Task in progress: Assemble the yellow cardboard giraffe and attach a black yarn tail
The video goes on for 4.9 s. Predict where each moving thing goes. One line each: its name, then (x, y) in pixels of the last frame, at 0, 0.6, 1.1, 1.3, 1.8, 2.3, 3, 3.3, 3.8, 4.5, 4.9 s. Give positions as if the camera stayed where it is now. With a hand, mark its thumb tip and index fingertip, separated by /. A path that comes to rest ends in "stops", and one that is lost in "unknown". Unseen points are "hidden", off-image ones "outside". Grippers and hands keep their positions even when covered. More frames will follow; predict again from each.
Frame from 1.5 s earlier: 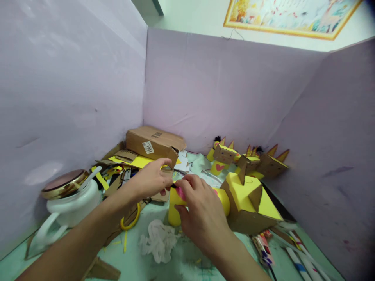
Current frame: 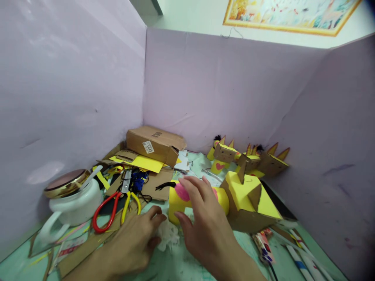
yellow cardboard giraffe with pink hearts: (223, 201) (223, 201) (223, 201) (223, 201) (223, 201) (223, 201) (218, 195) (223, 195) (207, 175) (206, 182) (203, 181)
black yarn tail: (165, 185) (165, 185) (165, 185) (165, 185) (165, 185) (165, 185) (166, 183) (171, 183) (167, 186) (161, 190) (156, 188)
crumpled white tissue: (168, 234) (192, 251) (197, 234) (195, 245) (190, 274) outside stops
left hand: (155, 238)/(167, 226) (194, 241)/(192, 255) (193, 252)/(197, 233) (198, 248)/(207, 245) (178, 248)/(186, 249) (169, 215)/(164, 194) (180, 215)/(178, 205) (185, 217)/(183, 209) (181, 205)/(171, 192) (184, 213)/(170, 192) (182, 216)/(171, 194)
right hand: (186, 209)/(178, 183) (188, 258)/(187, 234) (206, 248)/(199, 241) (200, 254)/(192, 239) (196, 253)/(188, 248) (246, 243)/(254, 220) (231, 222)/(247, 187) (233, 219)/(248, 179) (231, 183)/(220, 165) (228, 192)/(228, 170) (249, 195)/(248, 183)

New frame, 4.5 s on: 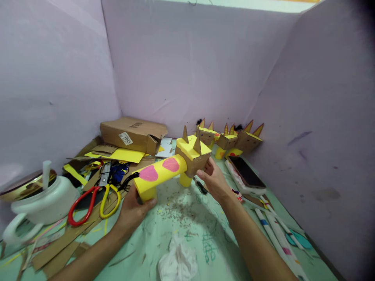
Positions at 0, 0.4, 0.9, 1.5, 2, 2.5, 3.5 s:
black yarn tail: (129, 179) (129, 178) (130, 179) (140, 189) (141, 189) (139, 192) (139, 192)
left hand: (158, 196)/(148, 179) (157, 199)/(148, 181) (158, 199)/(152, 186) (162, 201)/(156, 186) (163, 207)/(157, 186) (132, 204)/(133, 181) (128, 188)/(130, 199)
right hand: (197, 171)/(200, 152) (216, 172)/(219, 161) (203, 176)/(213, 161) (189, 165)/(202, 142) (195, 171)/(207, 148) (227, 193)/(231, 185) (168, 218)/(166, 215)

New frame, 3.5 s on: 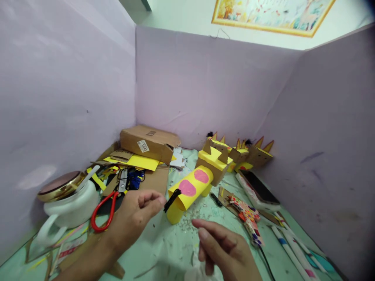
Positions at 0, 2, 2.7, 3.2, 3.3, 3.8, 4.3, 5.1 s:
black yarn tail: (172, 199) (181, 202) (191, 198) stops
left hand: (163, 194)/(162, 206) (175, 212)/(177, 200) (192, 201)/(186, 212) (193, 209)/(185, 213) (193, 209)/(186, 212) (194, 211)/(188, 215) (189, 206)/(186, 214) (187, 206)/(184, 211)
right hand: (204, 226)/(196, 223) (214, 179)/(222, 169) (202, 212)/(192, 212) (190, 208)/(186, 214) (190, 207)/(187, 215) (194, 212)/(190, 218) (198, 210)/(195, 216) (198, 210)/(195, 216)

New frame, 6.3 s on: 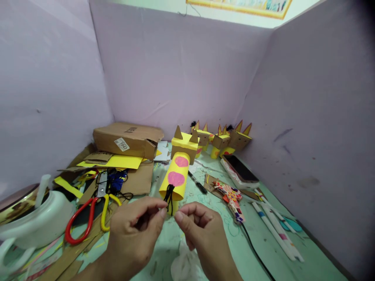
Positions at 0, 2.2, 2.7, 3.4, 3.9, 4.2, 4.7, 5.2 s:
left hand: (165, 209)/(168, 211) (157, 218)/(162, 227) (168, 215)/(170, 218) (170, 214)/(168, 223) (169, 219)/(163, 232) (172, 223)/(166, 237) (148, 211)/(143, 234) (168, 209)/(172, 215)
right hand: (175, 212)/(177, 218) (218, 223)/(219, 235) (172, 212)/(172, 218) (173, 214)/(174, 219) (179, 226)/(176, 223) (176, 235)/(174, 242) (193, 208)/(191, 208) (166, 216)/(163, 218)

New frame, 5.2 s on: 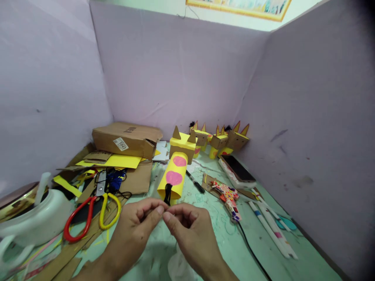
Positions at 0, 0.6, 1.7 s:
left hand: (165, 206)/(169, 213) (158, 198)/(157, 204) (145, 185)/(146, 183)
right hand: (163, 213)/(161, 216) (167, 214)/(170, 213) (186, 201)/(188, 213)

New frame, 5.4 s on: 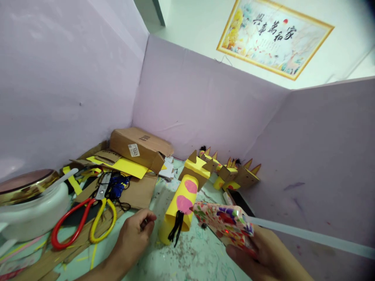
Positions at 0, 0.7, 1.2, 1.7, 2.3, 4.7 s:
yellow cardboard giraffe with pink hearts: (190, 188) (190, 188) (190, 188) (190, 188) (190, 188) (198, 203)
black yarn tail: (177, 226) (177, 226) (177, 226) (177, 226) (177, 226) (146, 185)
floral patterned hot glue gun: (229, 223) (238, 221) (258, 241) (239, 245) (249, 246) (249, 246)
left hand: (153, 221)/(156, 223) (152, 223)/(155, 226) (155, 219)/(154, 217) (157, 219)/(152, 214) (156, 223)/(152, 222) (166, 220)/(164, 204)
right hand: (227, 244)/(217, 230) (236, 238)/(225, 222) (251, 262)/(248, 247) (232, 252)/(229, 253) (212, 255)/(208, 261) (196, 226)/(198, 218)

